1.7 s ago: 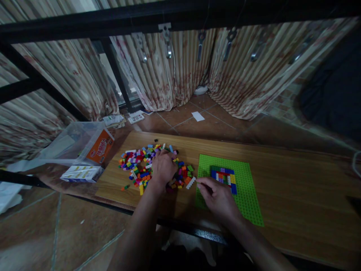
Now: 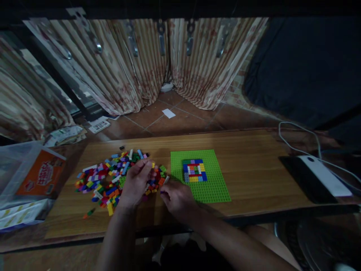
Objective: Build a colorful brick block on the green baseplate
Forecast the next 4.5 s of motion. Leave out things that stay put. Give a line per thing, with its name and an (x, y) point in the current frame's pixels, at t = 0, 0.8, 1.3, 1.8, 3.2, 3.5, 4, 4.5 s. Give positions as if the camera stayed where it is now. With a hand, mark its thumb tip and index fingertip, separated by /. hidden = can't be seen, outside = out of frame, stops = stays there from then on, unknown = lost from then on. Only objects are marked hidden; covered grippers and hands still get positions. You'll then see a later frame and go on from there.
small yellow brick: (153, 165) (159, 173) hidden hidden hidden hidden hidden hidden
left hand: (154, 163)/(155, 164) (159, 173)/(163, 171) (143, 175)/(148, 174) (113, 175)/(119, 171) (115, 168)/(118, 162) (119, 168)/(120, 164) (119, 171)/(124, 166) (116, 167)/(120, 166)
right hand: (162, 193)/(159, 196) (169, 181)/(165, 180) (165, 187)/(165, 184) (165, 190)/(164, 187) (166, 193)/(161, 192) (169, 192)/(164, 191) stops

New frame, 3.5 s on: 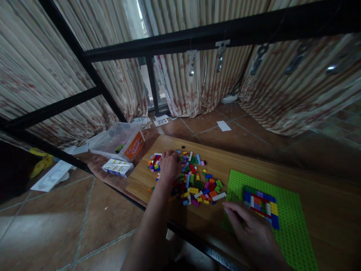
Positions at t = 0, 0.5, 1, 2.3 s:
left hand: (179, 162)/(180, 159) (179, 164)/(182, 161) (179, 160)/(182, 160) (265, 206)/(254, 216)
right hand: (228, 211)/(221, 206) (227, 210)/(221, 206) (228, 208)/(222, 206) (261, 214)/(255, 208)

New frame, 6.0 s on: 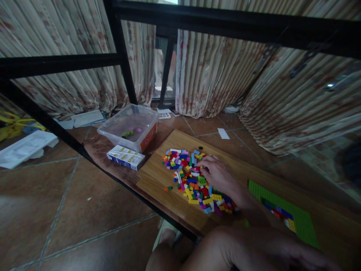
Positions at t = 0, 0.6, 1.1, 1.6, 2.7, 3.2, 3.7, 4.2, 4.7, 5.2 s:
stack of blue and green bricks: hidden hidden (212, 161) (252, 197) (234, 184) (247, 187) (249, 194) (254, 196) (248, 203) (253, 198)
right hand: (203, 167)/(196, 168) (190, 165)/(189, 158) (215, 168)/(210, 157) (255, 210)/(252, 192) (235, 198)/(230, 194) (250, 193)/(241, 193) (257, 197)/(246, 198) (262, 202)/(252, 201) (259, 205)/(248, 201) (259, 199)/(247, 195)

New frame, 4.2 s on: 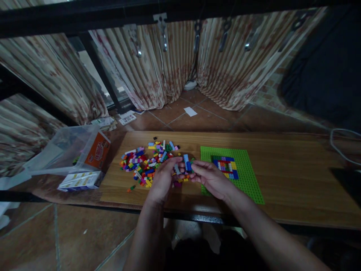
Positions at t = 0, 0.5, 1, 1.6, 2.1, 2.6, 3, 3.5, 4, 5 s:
left hand: (177, 157)/(182, 160) (185, 159)/(185, 166) (177, 161)/(179, 164) (191, 162)/(191, 164) (189, 161)/(191, 163) (182, 160)/(186, 165) (177, 163)/(178, 166) (174, 163)/(174, 164) (169, 165)/(171, 164) (214, 168)/(215, 168)
right hand: (191, 166)/(189, 168) (189, 169)/(187, 170) (189, 165)/(189, 164) (191, 164)/(190, 163) (192, 164)/(191, 162) (193, 161)/(191, 160) (191, 167)/(190, 163) (192, 168)/(189, 164) (172, 151)/(170, 150) (238, 163)/(232, 162)

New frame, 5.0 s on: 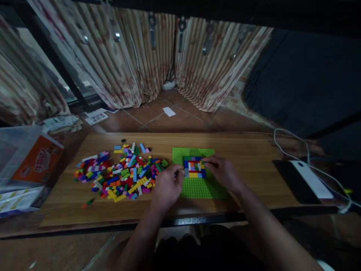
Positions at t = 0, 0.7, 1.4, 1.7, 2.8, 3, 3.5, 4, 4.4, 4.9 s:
small gray brick: hidden hidden hidden hidden (183, 165) (171, 164) (144, 159) hidden hidden hidden
left hand: (182, 171)/(185, 171) (187, 171)/(188, 170) (186, 173)/(187, 168) (185, 174)/(187, 168) (187, 168)/(187, 159) (189, 170)/(189, 162) (152, 158)/(149, 152) (136, 167)/(138, 159) (135, 168)/(139, 160) (138, 166)/(139, 160)
right hand: (205, 164)/(200, 163) (198, 167)/(196, 167) (199, 169)/(196, 172) (201, 174)/(195, 171) (188, 173)/(186, 162) (184, 177)/(181, 163) (176, 172)/(173, 166) (168, 168)/(162, 164) (163, 167)/(161, 167) (196, 149)/(193, 148)

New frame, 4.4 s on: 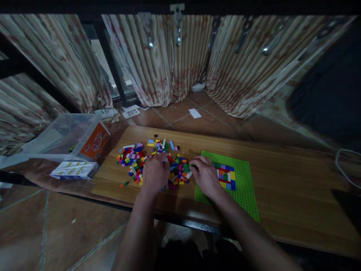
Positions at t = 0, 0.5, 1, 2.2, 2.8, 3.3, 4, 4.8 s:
small pink brick: hidden (229, 156) (229, 167) (224, 169) (223, 167) (223, 165) (222, 165) (182, 159)
right hand: (190, 167)/(187, 166) (229, 155)/(225, 153) (230, 170)/(227, 169) (225, 171)/(224, 172) (226, 170)/(225, 171) (225, 169)/(224, 170) (225, 168)/(224, 170) (185, 161)/(179, 160)

